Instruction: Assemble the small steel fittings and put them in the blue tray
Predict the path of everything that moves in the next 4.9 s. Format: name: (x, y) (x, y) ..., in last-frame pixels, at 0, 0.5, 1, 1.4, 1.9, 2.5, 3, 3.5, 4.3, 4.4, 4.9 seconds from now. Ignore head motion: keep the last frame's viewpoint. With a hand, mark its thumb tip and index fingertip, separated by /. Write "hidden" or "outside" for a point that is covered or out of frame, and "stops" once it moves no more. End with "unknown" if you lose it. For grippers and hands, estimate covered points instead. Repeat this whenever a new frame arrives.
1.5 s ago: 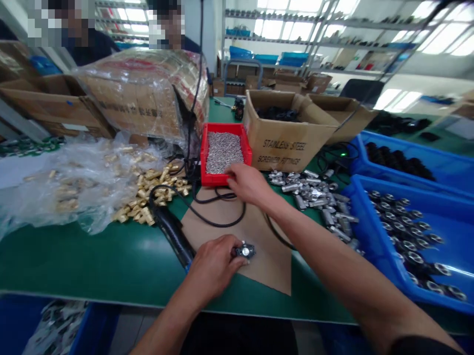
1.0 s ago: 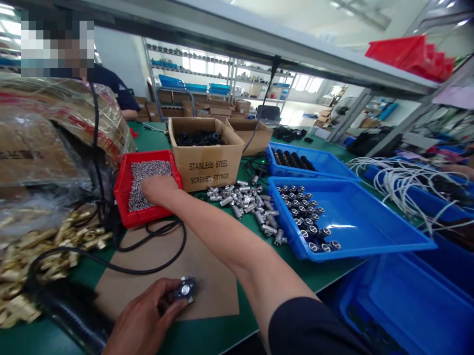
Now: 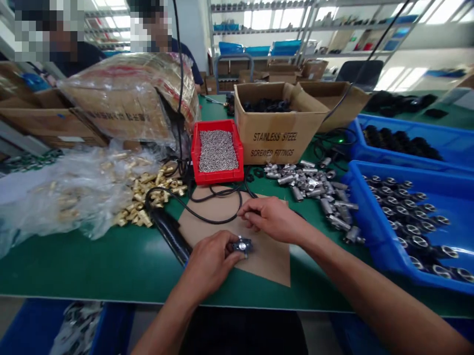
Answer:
right hand: (249, 214)/(240, 216) (237, 250)/(236, 255) (234, 249)/(235, 238) (240, 249)/(236, 238) (240, 248)/(237, 238) (239, 245)/(235, 237) (243, 247)/(236, 245) (243, 247)/(240, 244) (247, 236)/(247, 236) (246, 239)/(244, 240) (238, 249)/(239, 254)

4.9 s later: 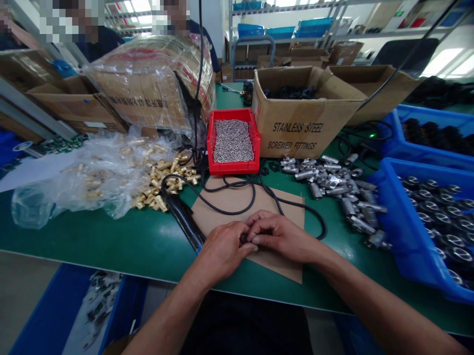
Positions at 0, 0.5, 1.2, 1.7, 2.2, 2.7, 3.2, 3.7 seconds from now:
small steel fitting: (247, 238) (249, 234) (254, 239) (250, 227) (253, 226) (251, 226) (253, 227) (256, 226)
black electric screwdriver: (185, 222) (185, 222) (194, 233) (180, 212) (214, 180) (209, 193) (209, 183) (217, 183)
left hand: (253, 248)/(249, 242) (251, 247)/(250, 242) (202, 216)/(187, 201) (197, 215)/(195, 198) (250, 193)/(241, 168) (252, 201)/(244, 185) (251, 192)/(241, 174) (258, 194)/(248, 179)
right hand: (250, 240)/(251, 246) (248, 239)/(248, 230) (254, 251)/(250, 237) (250, 238)/(247, 223) stops

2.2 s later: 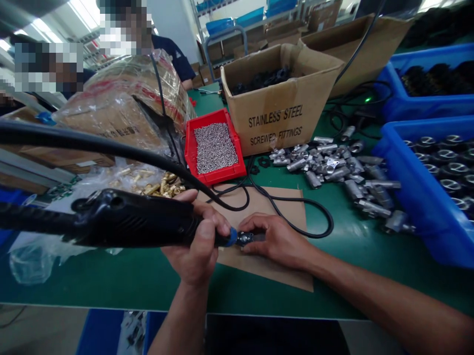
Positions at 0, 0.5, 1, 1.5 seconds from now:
black electric screwdriver: (152, 222) (156, 233) (149, 224) (168, 217)
left hand: (211, 217)/(194, 192) (220, 223)/(205, 208) (215, 214)/(198, 197) (228, 212)/(212, 198)

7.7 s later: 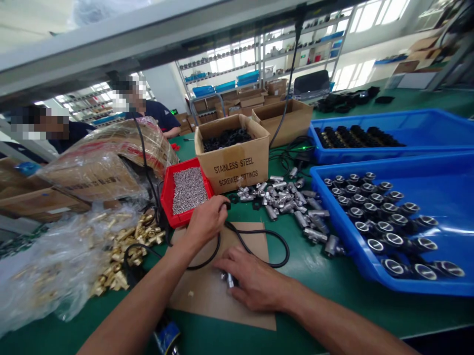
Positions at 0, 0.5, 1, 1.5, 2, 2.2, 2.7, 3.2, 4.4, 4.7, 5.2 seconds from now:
small steel fitting: (229, 279) (223, 270) (218, 272) (214, 275) stops
small black plate: (227, 204) (214, 271) (211, 269) (212, 273) (211, 275) (209, 274) stops
left hand: (224, 207)/(228, 203) (213, 272)/(218, 267) (215, 276)/(217, 261) (213, 287)/(215, 269) (212, 284)/(214, 270) (212, 285)/(214, 271) (214, 287)/(213, 273) stops
right hand: (232, 292)/(215, 270) (227, 284)/(210, 251) (224, 286)/(210, 241) (222, 286)/(207, 244) (220, 287)/(206, 245) (219, 287)/(204, 246) (187, 197)/(189, 196) (188, 194)/(189, 190) (185, 192)/(187, 192) (185, 217)/(184, 216) (213, 278)/(215, 281)

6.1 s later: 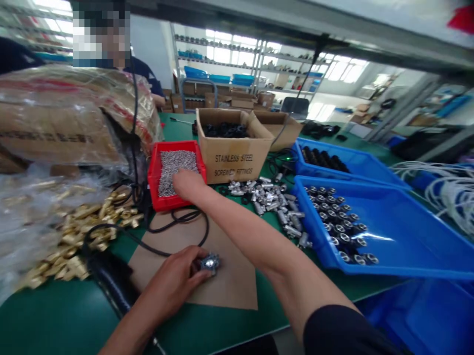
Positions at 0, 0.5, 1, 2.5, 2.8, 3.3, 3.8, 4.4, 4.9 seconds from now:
left hand: (211, 269)/(211, 260) (213, 267)/(213, 260) (212, 272)/(211, 262) (209, 274)/(206, 263) (210, 275)/(205, 262) (210, 277)/(206, 262) (209, 274)/(206, 263) (209, 274)/(203, 267) (208, 272)/(208, 261)
right hand: (182, 181)/(179, 181) (183, 172)/(181, 173) (190, 207)/(189, 206) (185, 194)/(182, 191) (176, 179)/(180, 176) (180, 177)/(181, 176) (198, 228)/(193, 230) (205, 267)/(202, 266) (207, 280)/(202, 261)

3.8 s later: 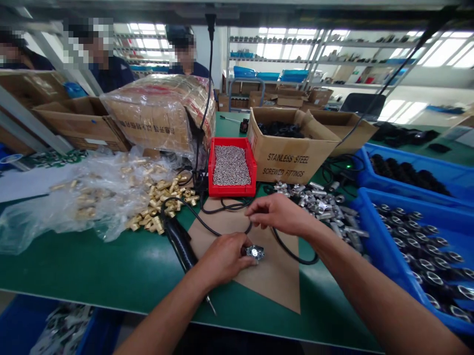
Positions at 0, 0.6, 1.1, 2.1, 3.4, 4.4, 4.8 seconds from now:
small steel fitting: (255, 252) (252, 253) (254, 251) (256, 252) (262, 252) stops
black electric screwdriver: (183, 248) (183, 248) (183, 248) (221, 215) (242, 214) (249, 217) (245, 215)
left hand: (256, 262)/(252, 252) (255, 263)/(249, 255) (255, 261)/(254, 251) (240, 228)/(225, 195) (266, 220)/(257, 200) (274, 225)/(263, 204) (270, 223)/(260, 205)
right hand: (251, 218)/(246, 219) (253, 255)/(251, 254) (256, 267)/(251, 249) stops

